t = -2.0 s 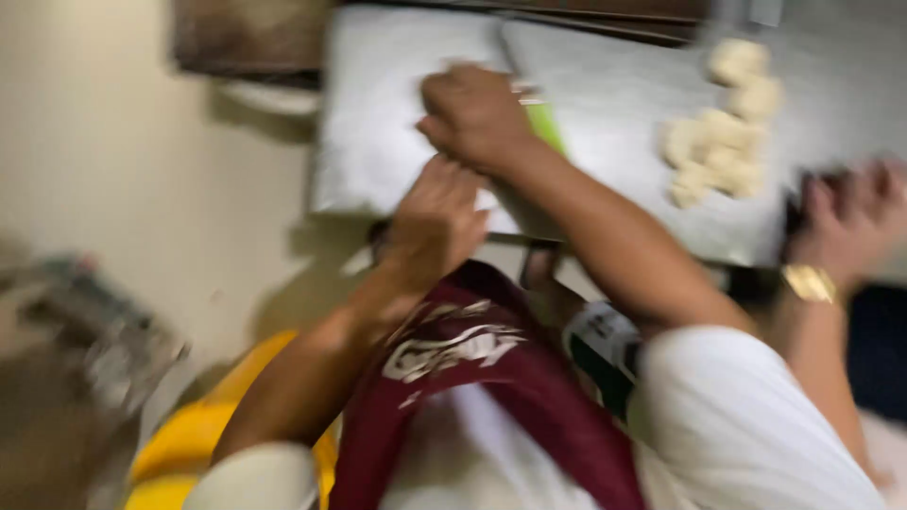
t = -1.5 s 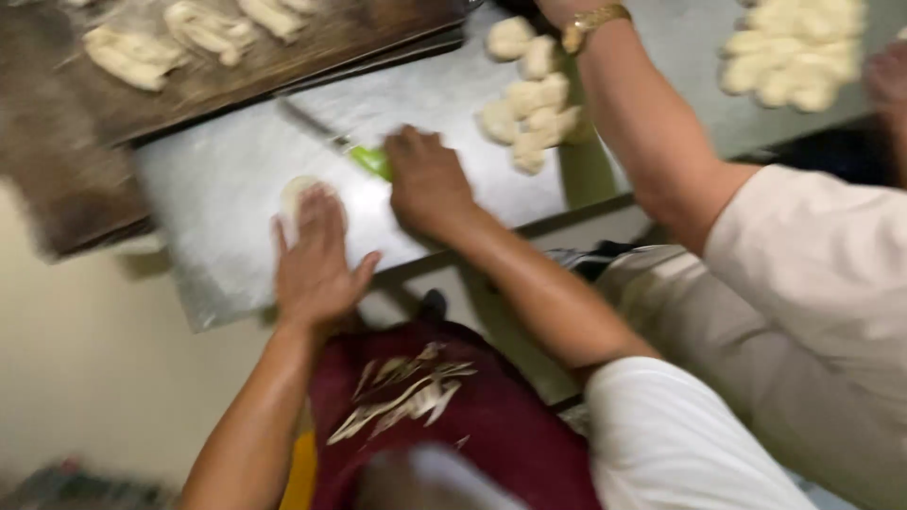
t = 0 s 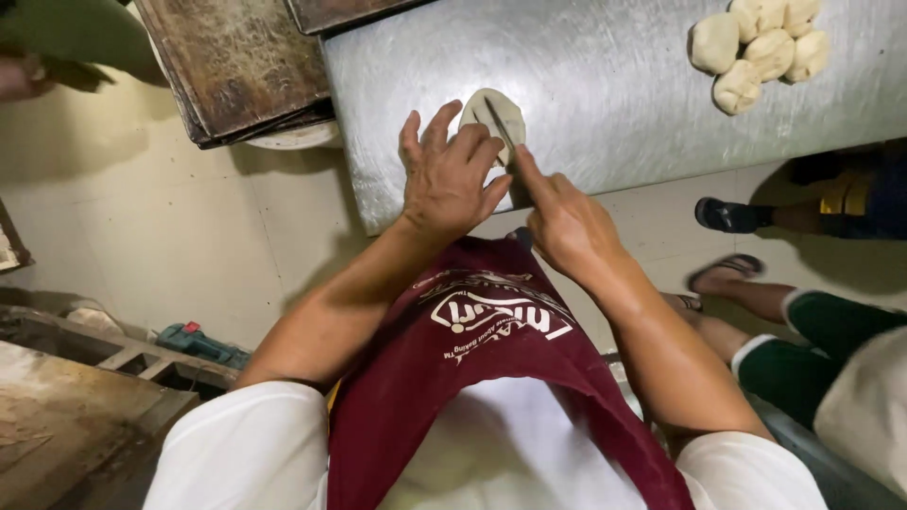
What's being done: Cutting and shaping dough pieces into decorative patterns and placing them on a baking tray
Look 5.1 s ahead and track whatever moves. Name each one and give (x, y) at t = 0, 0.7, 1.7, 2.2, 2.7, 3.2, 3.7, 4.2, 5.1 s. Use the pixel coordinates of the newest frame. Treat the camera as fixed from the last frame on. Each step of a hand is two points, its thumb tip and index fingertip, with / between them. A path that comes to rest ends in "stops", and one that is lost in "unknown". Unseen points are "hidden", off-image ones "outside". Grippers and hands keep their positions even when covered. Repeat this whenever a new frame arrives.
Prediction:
green-handled knife: (522, 163) (603, 70) (609, 37) stops
filled dough piece: (493, 122) (486, 94) (483, 113) (467, 144) (518, 164) (609, 134) outside outside outside
filled dough piece: outside outside outside outside outside outside outside outside (536, 103)
left hand: (512, 176)/(496, 151) (487, 93)/(443, 60) (513, 179)/(467, 150) (477, 138)/(479, 99) (510, 166)/(496, 142) (608, 122)/(592, 85) outside outside (584, 162)/(565, 114)
right hand: (542, 216)/(521, 151) (622, 115)/(598, 74) (473, 68)/(459, 24) (479, 72)/(471, 53) (547, 172)/(531, 149) (640, 141)/(648, 104) outside outside (471, 71)/(460, 51)

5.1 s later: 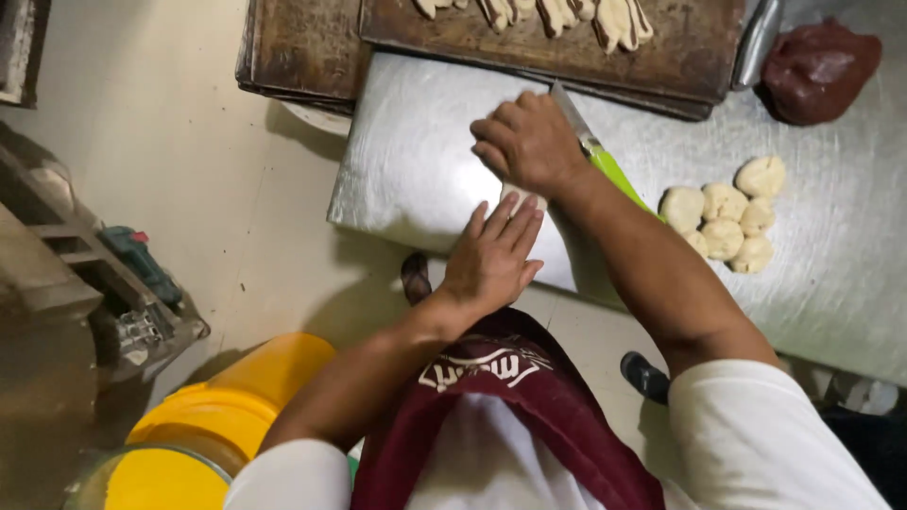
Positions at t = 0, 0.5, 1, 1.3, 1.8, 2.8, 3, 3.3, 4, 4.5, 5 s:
green-handled knife: (601, 156) (601, 161) (595, 165) (595, 165) (618, 166) (528, 263) (526, 256) (553, 298) (611, 228) (649, 186) (649, 186)
filled dough piece: (621, 20) (621, 20) (610, 17) (615, 23) (635, 4) hidden hidden hidden hidden hidden hidden
filled dough piece: (522, 195) (542, 192) (542, 192) (542, 192) (542, 192) (534, 199) (534, 195) (533, 198) (532, 175) (533, 170) (528, 182)
left hand: (541, 262)/(540, 215) (559, 144)/(572, 109) (591, 30)/(589, 7) (606, 34)/(634, 9) (624, 102)/(651, 45) (499, 235)/(518, 200) (502, 232)/(513, 195) (522, 237)/(517, 205) (538, 116)/(524, 109) (500, 210)/(495, 192) (524, 257)/(494, 244)
right hand: (478, 145)/(477, 126) (622, 147)/(648, 111) (626, 47)/(631, 28) (618, 48)/(628, 40) (639, 144)/(647, 123) (526, 284)/(538, 214) (521, 280)/(533, 214) (544, 318)/(556, 250) (609, 277)/(603, 206) (568, 214)/(565, 201) (551, 214)/(547, 210)

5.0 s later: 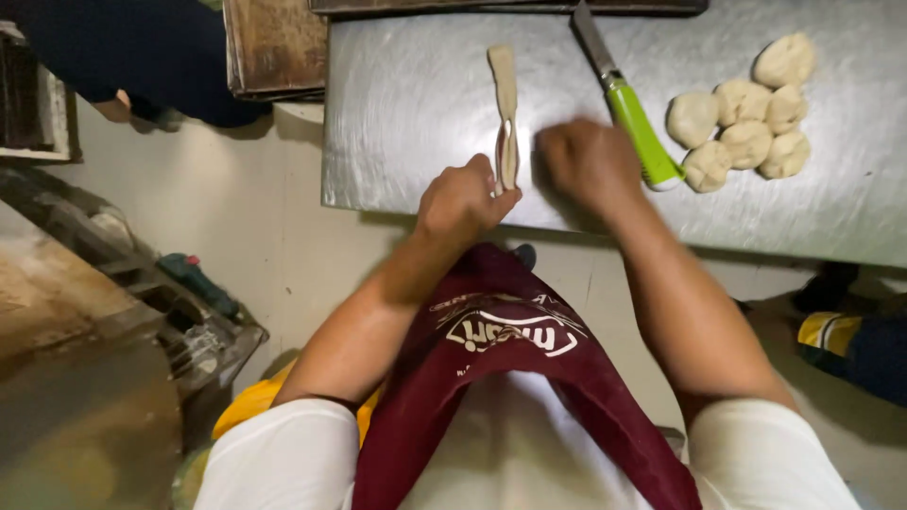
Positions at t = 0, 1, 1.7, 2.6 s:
filled dough piece: (506, 120) (577, 174) outside outside
baking tray with shaped dough: (503, 6) (503, 6) (503, 6) outside
left hand: (516, 200)/(485, 193) (567, 168)/(550, 143) outside outside
right hand: (535, 149)/(533, 146) (596, 193)/(599, 165) outside (853, 8)/(844, 11)

